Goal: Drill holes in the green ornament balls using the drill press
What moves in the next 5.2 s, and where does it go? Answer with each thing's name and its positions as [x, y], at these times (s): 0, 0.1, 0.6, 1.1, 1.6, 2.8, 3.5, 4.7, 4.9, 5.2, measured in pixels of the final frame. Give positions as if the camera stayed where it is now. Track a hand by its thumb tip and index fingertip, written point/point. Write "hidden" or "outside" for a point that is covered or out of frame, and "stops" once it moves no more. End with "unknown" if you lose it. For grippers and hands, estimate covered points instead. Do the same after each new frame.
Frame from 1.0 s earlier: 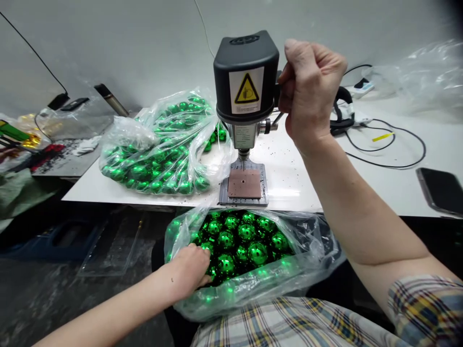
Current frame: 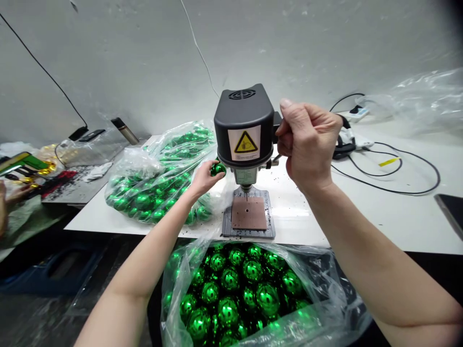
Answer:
drill press feed lever: [282, 149] [283, 151] [286, 154] [287, 153] [283, 155] [284, 165] [282, 153] [282, 146] stops
shiny green ornament ball: [218, 171] [217, 180] [226, 201] [244, 204] [248, 206] [248, 206] hidden hidden hidden hidden
left hand: [224, 173]/[221, 165] [221, 179]/[218, 172] [227, 200]/[221, 190] [249, 210]/[242, 196] [253, 213]/[245, 198] [253, 212]/[244, 198] [255, 280]/[249, 266] unknown
right hand: [280, 97]/[283, 138] [280, 95]/[283, 137] [291, 87]/[283, 136] [295, 86]/[282, 135] [284, 99]/[284, 141] [286, 133]/[286, 167] [280, 94]/[283, 130] [277, 97]/[281, 135] stops

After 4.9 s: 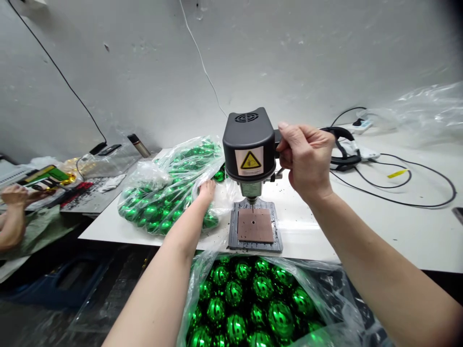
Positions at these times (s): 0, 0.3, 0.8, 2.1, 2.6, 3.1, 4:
drill press feed lever: [284, 164] [284, 164] [287, 166] [287, 168] [283, 170] [282, 181] [286, 188]
shiny green ornament ball: hidden [219, 177] [226, 213] [252, 216] stops
right hand: [277, 121]/[282, 153] [279, 122]/[283, 152] [282, 116]/[283, 153] [282, 114]/[284, 151] [282, 128]/[286, 160] [283, 159]/[287, 188] [284, 179]/[292, 206]

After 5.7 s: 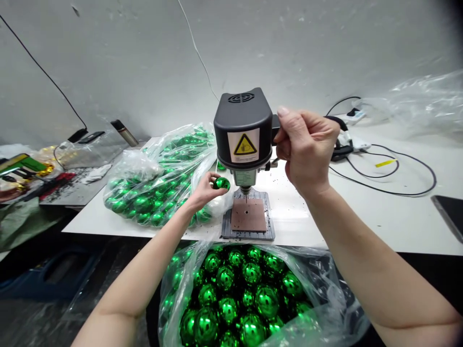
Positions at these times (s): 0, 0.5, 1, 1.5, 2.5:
drill press feed lever: [280, 154] [283, 156] [287, 158] [285, 156] [281, 174]
shiny green ornament ball: [221, 185] [221, 204] [238, 206] [246, 206] [248, 208]
left hand: [228, 190]/[222, 177] [225, 199]/[223, 201] [241, 207]/[236, 196] [249, 212]/[243, 197] [254, 217]/[246, 200]
right hand: [281, 107]/[280, 144] [283, 107]/[277, 141] [289, 103]/[279, 143] [290, 100]/[279, 140] [280, 164]/[282, 193]

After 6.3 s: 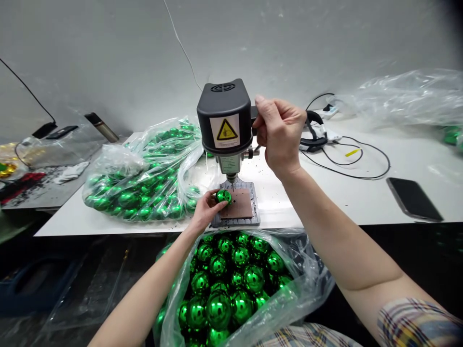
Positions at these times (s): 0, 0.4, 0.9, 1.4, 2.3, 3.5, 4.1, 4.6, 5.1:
drill press feed lever: [261, 142] [262, 142] [262, 143] [259, 144] [259, 165] [260, 143] stops
shiny green ornament ball: [224, 199] [225, 193] [233, 197] [235, 197] [236, 197] hidden hidden hidden hidden
shiny green ornament ball: hidden hidden hidden hidden hidden hidden hidden [200, 176] [219, 190]
left hand: [228, 202]/[221, 190] [229, 198]/[225, 186] [237, 202]/[231, 188] [242, 203]/[235, 188] [242, 204]/[231, 193] [268, 330]/[240, 304] [201, 193]/[200, 188] [207, 178]/[207, 173] [219, 186]/[219, 186]
right hand: [262, 84]/[257, 129] [263, 85]/[259, 130] [264, 83]/[258, 129] [257, 93]/[258, 133] [255, 165]/[268, 189] [257, 80]/[260, 124] [255, 95]/[254, 126] [253, 92]/[256, 126] [255, 86]/[258, 126]

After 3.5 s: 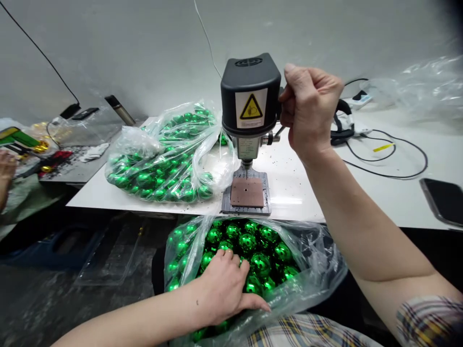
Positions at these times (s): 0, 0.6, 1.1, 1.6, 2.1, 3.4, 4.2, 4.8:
drill press feed lever: [284, 123] [281, 122] [284, 121] [285, 123] [284, 123] [280, 143] [285, 123] [283, 124]
shiny green ornament ball: hidden hidden [212, 161] [231, 176] [240, 181] [247, 185] [238, 189] hidden
left hand: [273, 309]/[245, 283] [212, 178]/[211, 173] [219, 164]/[220, 159] [231, 171]/[231, 172] [244, 180]/[239, 173] [251, 191]/[244, 178] [247, 192]/[233, 184] [229, 188]/[235, 181]
right hand: [294, 42]/[286, 101] [287, 65]/[279, 104] [285, 61]/[282, 104] [289, 51]/[284, 104] [291, 50]/[285, 104] [283, 140]/[284, 169] [296, 45]/[286, 100] [297, 49]/[284, 103]

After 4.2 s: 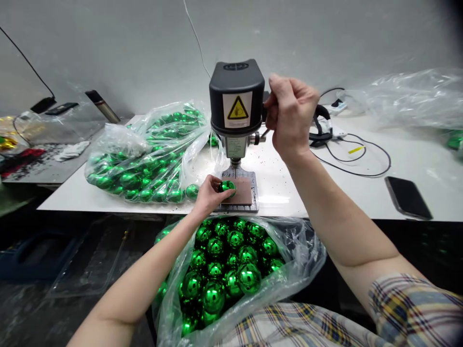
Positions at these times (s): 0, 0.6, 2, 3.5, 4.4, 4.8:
drill press feed lever: [269, 126] [267, 127] [268, 124] [272, 124] [269, 134] [268, 142]
shiny green ornament ball: [192, 192] [192, 192] [194, 157] [234, 183] stops
left hand: [236, 192]/[223, 185] [218, 188]/[224, 181] [200, 160]/[191, 152] [240, 191]/[235, 175] [243, 192]/[235, 176] [242, 192]/[232, 181]
right hand: [276, 58]/[269, 106] [277, 61]/[268, 107] [270, 70]/[266, 110] [280, 66]/[267, 111] [271, 110]/[269, 145] [267, 141]/[270, 167]

